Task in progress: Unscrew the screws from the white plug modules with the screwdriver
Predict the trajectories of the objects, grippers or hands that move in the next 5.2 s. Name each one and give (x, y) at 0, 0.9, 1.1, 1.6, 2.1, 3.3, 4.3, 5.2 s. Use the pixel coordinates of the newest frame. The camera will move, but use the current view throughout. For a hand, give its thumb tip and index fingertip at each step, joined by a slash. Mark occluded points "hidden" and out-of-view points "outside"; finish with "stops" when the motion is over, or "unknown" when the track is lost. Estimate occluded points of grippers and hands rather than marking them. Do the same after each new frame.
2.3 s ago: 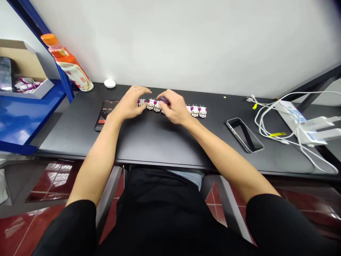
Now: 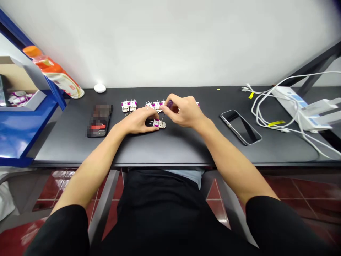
small purple-handled screwdriver: (169, 106) (168, 114) (168, 113) (169, 114) stops
right hand: (160, 107)/(165, 109) (166, 109)/(162, 108) (165, 107)/(163, 107) (167, 107)/(164, 107) (169, 107)/(163, 107) stops

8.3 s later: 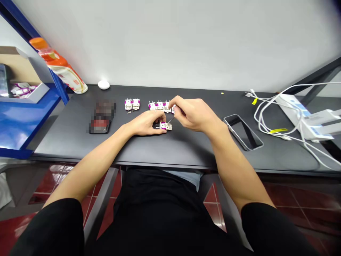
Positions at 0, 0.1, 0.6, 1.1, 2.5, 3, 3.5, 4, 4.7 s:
right hand: (176, 109)/(169, 108) (176, 111)/(168, 109) (176, 112)/(167, 107) (174, 112)/(168, 108) (176, 110)/(170, 108) (177, 111)/(169, 106) (178, 110)/(170, 106) (172, 113)/(167, 114) (174, 116)/(168, 118)

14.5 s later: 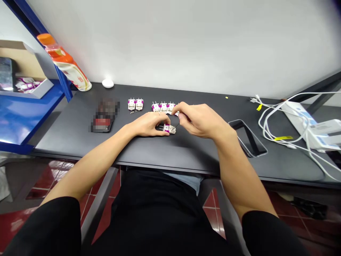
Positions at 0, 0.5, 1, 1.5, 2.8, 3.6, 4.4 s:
left hand: (168, 134)/(167, 127) (168, 134)/(168, 127) (168, 134)/(167, 127) (168, 134)/(168, 127) (167, 134)/(169, 128) (168, 132)/(171, 131) (168, 132)/(171, 133)
right hand: (181, 117)/(172, 116) (182, 119)/(171, 117) (180, 119)/(172, 113) (180, 119)/(173, 117) (178, 117)/(173, 117) (179, 117)/(173, 116) (182, 112)/(175, 110)

